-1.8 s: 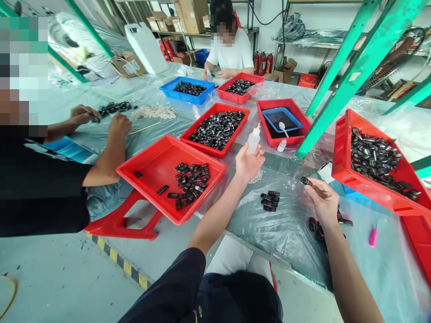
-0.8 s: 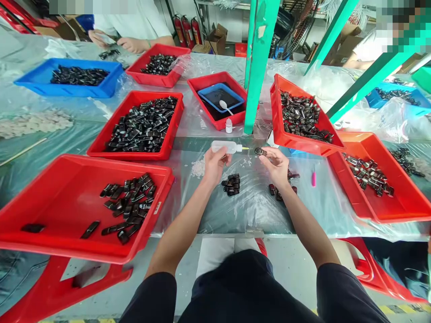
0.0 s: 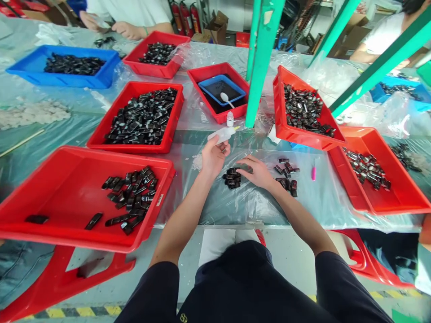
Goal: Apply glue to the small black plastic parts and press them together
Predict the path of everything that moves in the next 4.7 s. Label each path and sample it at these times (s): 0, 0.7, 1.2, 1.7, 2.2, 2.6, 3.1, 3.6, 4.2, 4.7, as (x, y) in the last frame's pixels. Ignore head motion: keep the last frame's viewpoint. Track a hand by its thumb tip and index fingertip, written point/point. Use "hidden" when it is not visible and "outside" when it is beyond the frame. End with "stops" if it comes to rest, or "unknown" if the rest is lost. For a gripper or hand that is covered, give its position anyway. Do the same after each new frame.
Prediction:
small black plastic part: hidden (283, 183) (271, 168) (252, 143) (250, 146) (253, 151) (256, 157) (255, 152) (254, 144) (254, 144)
left hand: (218, 131)/(222, 136) (218, 132)/(222, 137) (217, 132)/(220, 136) (215, 132)/(217, 137) (221, 133)/(223, 139) (220, 133)/(223, 139) (222, 135)/(225, 140) (222, 134)/(223, 140) (226, 136)/(228, 141) (230, 138)/(229, 143)
right hand: (236, 168)/(234, 164) (281, 184)/(286, 182) (267, 170)/(270, 169) (252, 142)/(258, 142) (251, 149)/(251, 146) (250, 155)/(252, 152) (251, 155)/(256, 163) unknown

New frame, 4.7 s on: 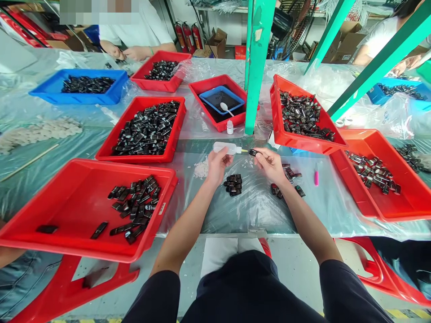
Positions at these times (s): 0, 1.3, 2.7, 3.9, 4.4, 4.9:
translucent glue squeeze bottle: (226, 148) (228, 151) (224, 149) (226, 151) (221, 147) (217, 144)
small black plastic part: (253, 153) (254, 155) (252, 154) (254, 155) (256, 151) (248, 162)
left hand: (229, 147)/(229, 152) (231, 150)/(231, 151) (228, 150)/(228, 148) (231, 149)/(229, 149) (224, 146)/(226, 149) (213, 141)/(219, 142)
right hand: (256, 154)/(250, 152) (257, 155)/(249, 155) (253, 158)/(250, 151) (254, 159)/(252, 153) (257, 155)/(256, 150) (247, 164)/(245, 162)

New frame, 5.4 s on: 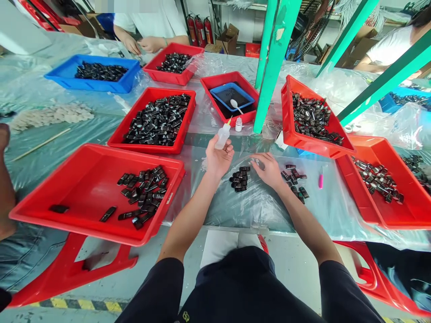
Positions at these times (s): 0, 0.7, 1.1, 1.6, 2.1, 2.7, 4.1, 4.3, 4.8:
translucent glue squeeze bottle: (222, 136) (224, 132) (223, 134) (222, 136) (225, 136) (229, 137) (234, 140) stops
small black plastic part: hidden (286, 179) (285, 177) (264, 154) (269, 158) stops
left hand: (218, 132)/(225, 136) (215, 127)/(225, 132) (215, 130)/(226, 134) (215, 131)/(226, 134) (218, 130)/(229, 135) (223, 131)/(233, 139) (230, 138)/(237, 140) stops
right hand: (252, 161)/(249, 158) (287, 187)/(280, 183) (283, 180)/(280, 176) (261, 153)/(258, 153) (269, 152)/(263, 152) (269, 151)/(267, 159) (266, 156)/(263, 155) (264, 157)/(262, 159) (261, 157)/(264, 162)

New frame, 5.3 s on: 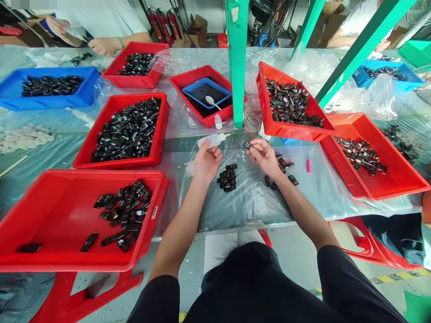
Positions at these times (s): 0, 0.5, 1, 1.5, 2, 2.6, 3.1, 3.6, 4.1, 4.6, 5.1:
small black plastic part: (249, 145) (246, 148) (245, 150) (245, 151) (245, 151) (245, 150) (246, 148) (246, 150) (245, 150) (246, 147) (231, 166)
left hand: (209, 134)/(209, 146) (217, 140)/(216, 151) (219, 142)/(220, 148) (218, 144)/(220, 146) (219, 144)/(220, 146) (217, 143)/(220, 144) (216, 143)/(220, 144) (216, 143)/(219, 144) (216, 144)/(219, 145) (211, 141)/(215, 145) (199, 132)/(207, 146)
right hand: (250, 148)/(250, 144) (248, 150)/(247, 146) (248, 151)/(245, 148) (247, 153)/(244, 149) (248, 153)/(244, 149) (250, 151)/(243, 147) (248, 152)/(243, 145) (248, 152)/(244, 146) (248, 153)/(244, 146) (249, 150)/(246, 143) (231, 169)/(229, 163)

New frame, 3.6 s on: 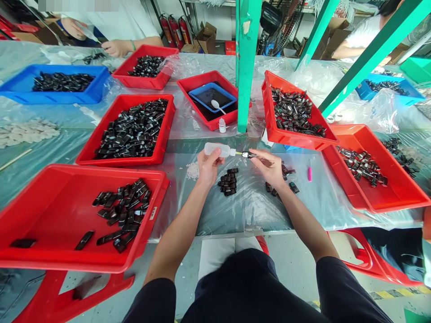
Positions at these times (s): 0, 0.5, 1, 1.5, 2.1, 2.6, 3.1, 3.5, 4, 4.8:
translucent glue squeeze bottle: (218, 150) (217, 150) (215, 149) (209, 146) (207, 147) (206, 146) (208, 147) (210, 148) (216, 149) (221, 151)
small black plastic part: (249, 155) (248, 156) (249, 152) (233, 170) stops
small black plastic part: hidden hidden hidden hidden (268, 185) (250, 153) (254, 160) (255, 160) (253, 155) (250, 158)
left hand: (220, 148)/(223, 149) (220, 148)/(222, 149) (216, 145)/(219, 149) (204, 136)/(210, 150) (203, 136)/(207, 151) (203, 138)/(206, 152) (206, 139)/(208, 151) (209, 141)/(211, 151) (215, 144)/(216, 152) (223, 148)/(225, 151)
right hand: (251, 158)/(247, 151) (251, 158)/(247, 151) (252, 156)/(249, 149) (233, 174)/(231, 168) (267, 188)/(272, 189) (250, 159)/(254, 158) (250, 155)/(251, 160) (248, 158)/(252, 164) (251, 158)/(249, 154) (250, 161)/(251, 158)

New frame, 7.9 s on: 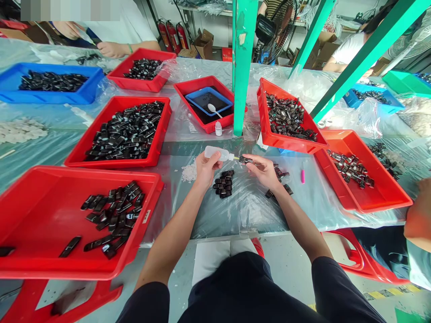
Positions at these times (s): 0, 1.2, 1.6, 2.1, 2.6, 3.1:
translucent glue squeeze bottle: (218, 154) (209, 148) (208, 150) (202, 147) (206, 148) (207, 148)
small black plastic part: (245, 160) (237, 168) (234, 172) (227, 175) stops
small black plastic part: hidden hidden hidden hidden (272, 192) (248, 162)
left hand: (220, 151)/(221, 153) (208, 143)/(209, 151) (208, 145)/(207, 154) (198, 139)/(202, 153) (201, 139)/(204, 152) (203, 142)/(205, 153)
right hand: (246, 164)/(241, 157) (237, 170)/(234, 166) (233, 174)/(230, 171) (228, 177)/(227, 172) (271, 195)/(266, 190) (248, 169)/(252, 162)

